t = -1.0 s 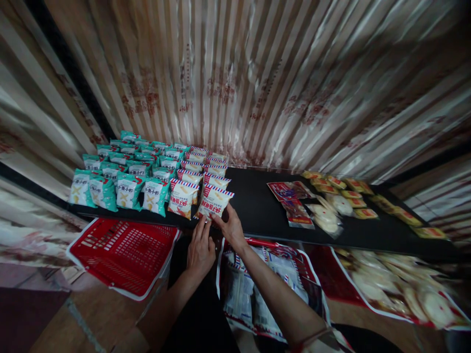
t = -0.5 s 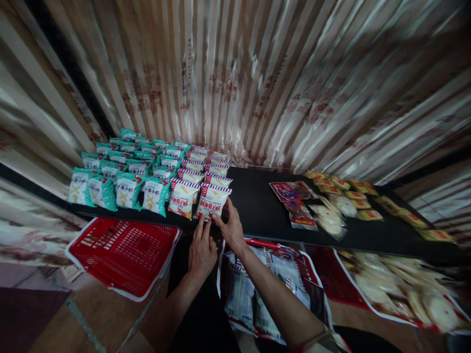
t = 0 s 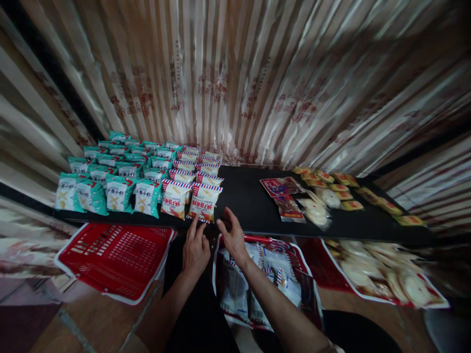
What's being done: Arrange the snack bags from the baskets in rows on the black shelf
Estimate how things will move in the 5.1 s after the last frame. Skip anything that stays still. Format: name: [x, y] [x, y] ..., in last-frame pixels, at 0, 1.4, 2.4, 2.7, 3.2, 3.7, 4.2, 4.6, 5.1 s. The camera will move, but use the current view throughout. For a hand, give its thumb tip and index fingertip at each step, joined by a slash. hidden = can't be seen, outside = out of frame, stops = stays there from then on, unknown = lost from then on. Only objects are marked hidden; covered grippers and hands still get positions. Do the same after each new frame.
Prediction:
white snack bag with striped edges: hidden hidden [262, 277] [258, 268] [264, 254] [272, 221] [251, 174] [238, 166] [231, 164]
right hand: [220, 221]/[226, 209] [273, 307]/[267, 296] [277, 305]/[257, 290] [268, 292]/[255, 272] [267, 273]/[265, 260] [278, 235]/[268, 230] [254, 183]/[250, 186] [242, 175]/[240, 176] [236, 170]/[237, 166]

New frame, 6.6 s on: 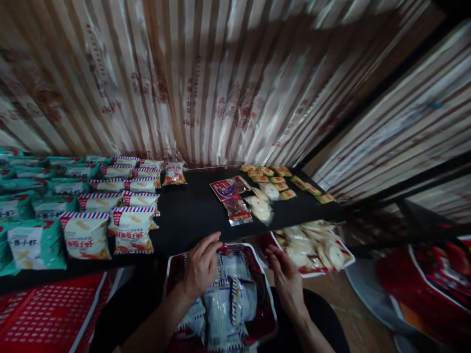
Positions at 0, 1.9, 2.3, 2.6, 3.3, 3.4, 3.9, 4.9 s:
white snack bag with striped edges: hidden [250, 318] [249, 304] [248, 297] [230, 298] [227, 289] [213, 252] [172, 181]
left hand: [211, 252]/[224, 246] [244, 302]/[248, 304] [237, 283]/[241, 287] [228, 270]/[228, 278] [221, 308]/[218, 293] [216, 301]/[214, 285] [202, 266]/[198, 252] [177, 213]/[172, 194]
right hand: [269, 254]/[267, 248] [263, 328]/[253, 307] [256, 334]/[252, 290] [258, 314]/[251, 289] [248, 321]/[233, 299] [242, 317]/[229, 298] [219, 276]/[214, 263] [175, 193]/[177, 194]

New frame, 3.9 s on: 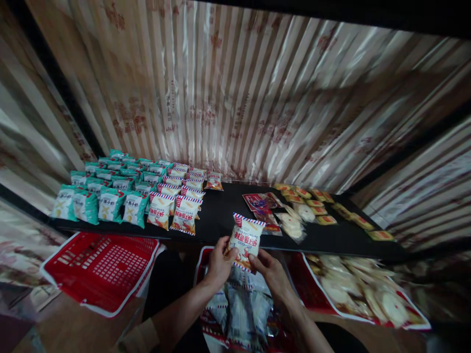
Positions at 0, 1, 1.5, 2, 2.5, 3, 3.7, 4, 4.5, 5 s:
white snack bag with striped edges: [245, 241] [216, 185] [213, 186] stops
left hand: [235, 249]/[232, 240] [217, 210]/[215, 194] [217, 210]/[216, 199] [217, 210]/[216, 199] [216, 211]/[216, 200] [215, 209]/[215, 200] [228, 265]/[237, 263] [215, 284]/[220, 265] [223, 271]/[226, 266] [222, 253]/[218, 260]
right hand: [249, 255]/[245, 250] [217, 194]/[218, 195] [217, 196]/[218, 196] unknown

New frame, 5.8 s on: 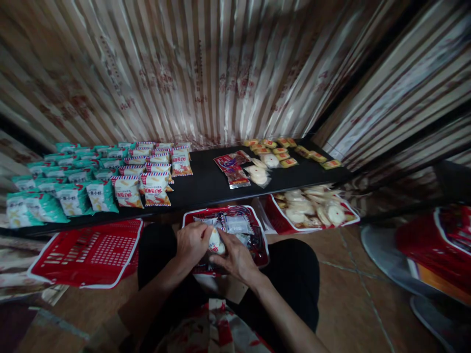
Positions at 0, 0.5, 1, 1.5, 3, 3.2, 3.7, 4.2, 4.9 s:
white snack bag with striped edges: [215, 241] [219, 240] [212, 211] [200, 194] [181, 166] stops
left hand: [210, 226]/[206, 238] [219, 221]/[214, 230] [198, 222]/[197, 212] [192, 207]/[192, 199] [185, 194]/[184, 182] [185, 196]/[187, 187] [205, 237]/[204, 229] [210, 238]/[209, 238] [205, 231]/[207, 229]
right hand: [211, 257]/[216, 230] [215, 249]/[216, 239] [213, 214]/[213, 214] [200, 201]/[202, 199] [183, 175]/[186, 172] [188, 176]/[191, 171] [223, 227]/[223, 223] [217, 245]/[223, 236] [222, 236]/[220, 229]

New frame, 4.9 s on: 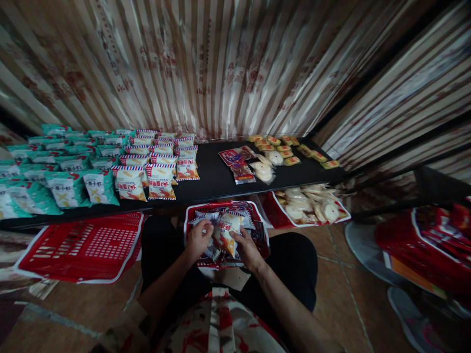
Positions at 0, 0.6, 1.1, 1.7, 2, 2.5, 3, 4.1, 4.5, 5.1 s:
white snack bag with striped edges: [228, 232] [218, 218] [207, 197] [190, 175] [188, 173] [187, 172] [186, 173] [187, 174] [189, 173] [189, 169]
left hand: [212, 227]/[213, 224] [209, 223]/[211, 222] [197, 208]/[197, 201] [189, 201]/[185, 187] [189, 201]/[185, 187] [187, 201]/[185, 186] [184, 204]/[186, 188] [189, 208]/[191, 193] [189, 208]/[192, 193] [189, 197]/[188, 180]
right hand: [232, 232]/[228, 225] [222, 226]/[218, 218] [206, 206]/[207, 201] [190, 184]/[193, 179] [189, 182]/[192, 175] [189, 180]/[192, 173] [189, 182]/[191, 175] [192, 184]/[197, 174] [193, 181]/[195, 176] [192, 179]/[194, 174]

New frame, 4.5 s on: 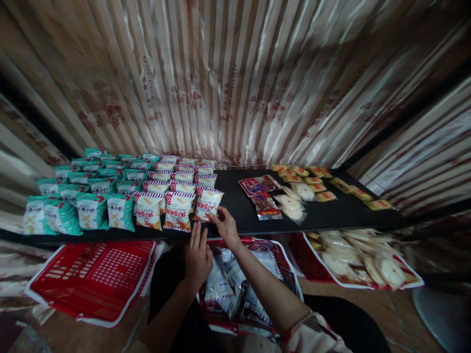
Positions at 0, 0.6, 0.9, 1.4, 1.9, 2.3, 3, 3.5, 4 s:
white snack bag with striped edges: [205, 181] [205, 181] [205, 181] [204, 177] [204, 175] [202, 174] [198, 169] stops
left hand: [205, 246]/[208, 228] [205, 232]/[206, 213] [206, 230]/[211, 212] [206, 225]/[210, 208] [205, 224]/[210, 208] [204, 225]/[210, 207] [210, 228]/[213, 210] [210, 226]/[211, 207] unknown
right hand: [210, 214]/[213, 208] [210, 211]/[212, 204] [222, 200]/[221, 198] [212, 180]/[211, 179] [211, 178]/[214, 180] [214, 180]/[216, 180] [216, 186]/[218, 188] [214, 183]/[216, 185] [228, 188]/[222, 191]

